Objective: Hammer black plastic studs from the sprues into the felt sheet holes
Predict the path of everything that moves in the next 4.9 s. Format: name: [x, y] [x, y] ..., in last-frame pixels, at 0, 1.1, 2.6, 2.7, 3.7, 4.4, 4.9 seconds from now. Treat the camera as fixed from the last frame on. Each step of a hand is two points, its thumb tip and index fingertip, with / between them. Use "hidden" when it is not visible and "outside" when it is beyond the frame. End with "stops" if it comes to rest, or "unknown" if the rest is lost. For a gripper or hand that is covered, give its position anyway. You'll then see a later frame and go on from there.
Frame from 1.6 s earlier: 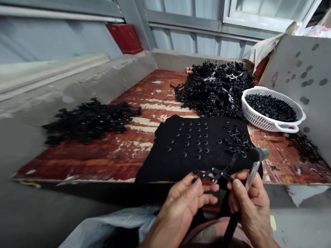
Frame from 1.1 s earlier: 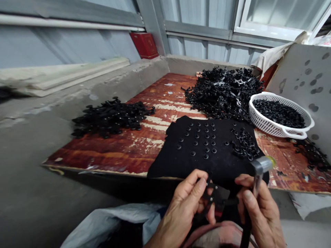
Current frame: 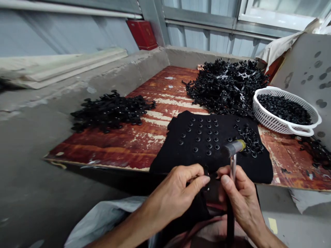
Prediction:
small mallet with yellow and black head: [232, 183] [243, 190] [228, 160] [232, 157] [227, 158] [211, 150] [230, 158]
black cross-shaped plastic strap: [209, 178] [201, 166] [202, 165] [202, 166] [216, 176] [186, 167] [184, 154]
left hand: [209, 175]/[198, 190] [210, 149]/[200, 162] [204, 154]/[197, 166] [204, 154]/[197, 166] [218, 171]/[210, 185] [199, 158]/[193, 161] [190, 149]/[181, 148]
right hand: [221, 174]/[218, 176] [244, 176]/[230, 175] [243, 176]/[226, 151] [242, 176]/[226, 150] [219, 162]/[223, 164] [201, 150]/[204, 154] [223, 159]/[222, 162]

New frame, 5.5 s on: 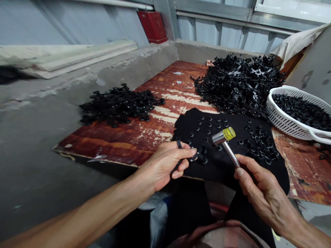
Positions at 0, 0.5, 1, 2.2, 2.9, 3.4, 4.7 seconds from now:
small mallet with yellow and black head: [237, 166] [238, 166] [226, 155] [228, 154] [262, 172] [260, 172] [241, 156]
black cross-shaped plastic strap: [193, 156] [194, 156] [194, 156] [195, 155] [214, 161] [213, 160] [211, 160]
left hand: [197, 151]/[189, 150] [196, 151]/[189, 151] [195, 150]/[188, 149] [197, 150]/[190, 150] [219, 150]/[211, 163] [218, 150]/[207, 161] [215, 149]/[206, 161]
right hand: [235, 169]/[226, 162] [237, 169]/[228, 158] [236, 172]/[220, 148] [239, 172]/[221, 150] [263, 175]/[254, 157] [261, 175]/[252, 156] [254, 173]/[236, 150]

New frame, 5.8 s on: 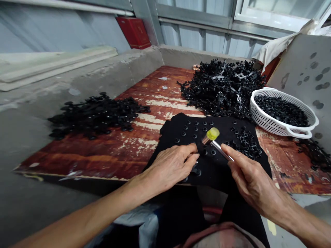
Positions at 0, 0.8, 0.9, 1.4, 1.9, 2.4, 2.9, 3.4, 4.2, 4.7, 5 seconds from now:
small mallet with yellow and black head: [229, 158] [227, 172] [230, 172] [229, 174] [244, 169] [246, 170] [245, 169] [244, 169] [252, 162] [242, 153] [245, 154]
black cross-shaped plastic strap: [194, 165] [204, 165] [200, 166] [207, 165] [209, 167] [210, 168] [211, 169] [210, 169] [210, 168] [213, 168] [214, 169]
left hand: [196, 154]/[194, 163] [202, 168]/[205, 160] [202, 167]/[195, 151] [206, 160]/[202, 166] [207, 158]/[201, 171] [209, 158]/[202, 172] [210, 158]/[202, 172] [209, 156]/[202, 172] [210, 159]/[202, 173] unknown
right hand: [232, 166]/[221, 146] [215, 177]/[217, 178] [216, 174]/[218, 176] [215, 175]/[219, 179] [240, 168]/[235, 167] [243, 168]/[236, 167] [241, 168]/[237, 171] [241, 169]/[233, 166] [254, 176]/[243, 147] [249, 173]/[234, 147] [249, 174]/[238, 151]

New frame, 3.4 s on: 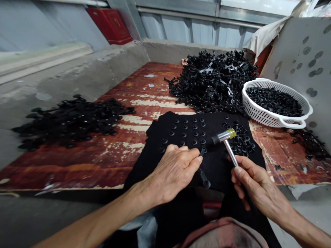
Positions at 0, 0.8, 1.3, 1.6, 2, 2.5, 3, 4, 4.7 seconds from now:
small mallet with yellow and black head: [237, 166] [242, 158] [233, 150] [236, 151] [243, 160] [258, 166] [259, 167] [261, 168] [261, 163]
black cross-shaped plastic strap: [201, 168] [201, 167] [204, 167] [206, 168] [182, 144] hidden hidden hidden hidden
black cross-shaped plastic strap: hidden hidden hidden hidden hidden hidden hidden [238, 134] [239, 148]
right hand: [233, 166]/[226, 163] [246, 172]/[231, 143] [242, 170]/[223, 144] [242, 171]/[228, 148] [242, 164]/[239, 149] [254, 162]/[250, 159] [254, 161]/[249, 166] [268, 155]/[251, 158] [250, 153]/[250, 156]

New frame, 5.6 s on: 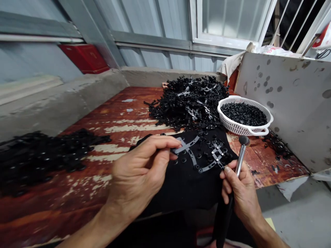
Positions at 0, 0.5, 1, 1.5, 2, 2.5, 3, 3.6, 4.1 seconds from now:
small mallet with yellow and black head: [236, 176] [238, 184] [221, 200] [216, 201] [209, 194] [208, 194] [207, 195] stops
black cross-shaped plastic strap: [217, 157] [219, 162] [201, 181] [120, 183] [122, 186] [118, 190] stops
black cross-shaped plastic strap: [187, 147] [205, 143] [206, 148] stops
left hand: [172, 145]/[183, 145] [201, 146]/[208, 142] [206, 165]/[201, 179] [129, 179]/[118, 192] [125, 175]/[116, 190] [122, 178]/[109, 196] stops
right hand: [225, 166]/[230, 169] [226, 174]/[230, 175] [207, 191]/[210, 193] [204, 196]/[205, 194] [197, 194]/[200, 192] [195, 193]/[198, 192] [194, 194]/[197, 193] stops

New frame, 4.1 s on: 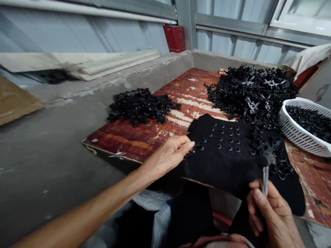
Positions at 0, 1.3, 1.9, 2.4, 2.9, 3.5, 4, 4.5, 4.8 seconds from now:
small mallet with yellow and black head: [265, 195] [231, 153] [229, 146] [230, 146] [235, 162] [249, 175] [249, 176] [249, 176] [244, 173]
right hand: [254, 188]/[248, 187] [234, 167]/[218, 140] [236, 164]/[219, 138] [237, 165]/[221, 139] [241, 176]/[231, 149] [252, 187]/[244, 163] [251, 188]/[244, 164] [251, 188]/[243, 163] [247, 183]/[234, 158]

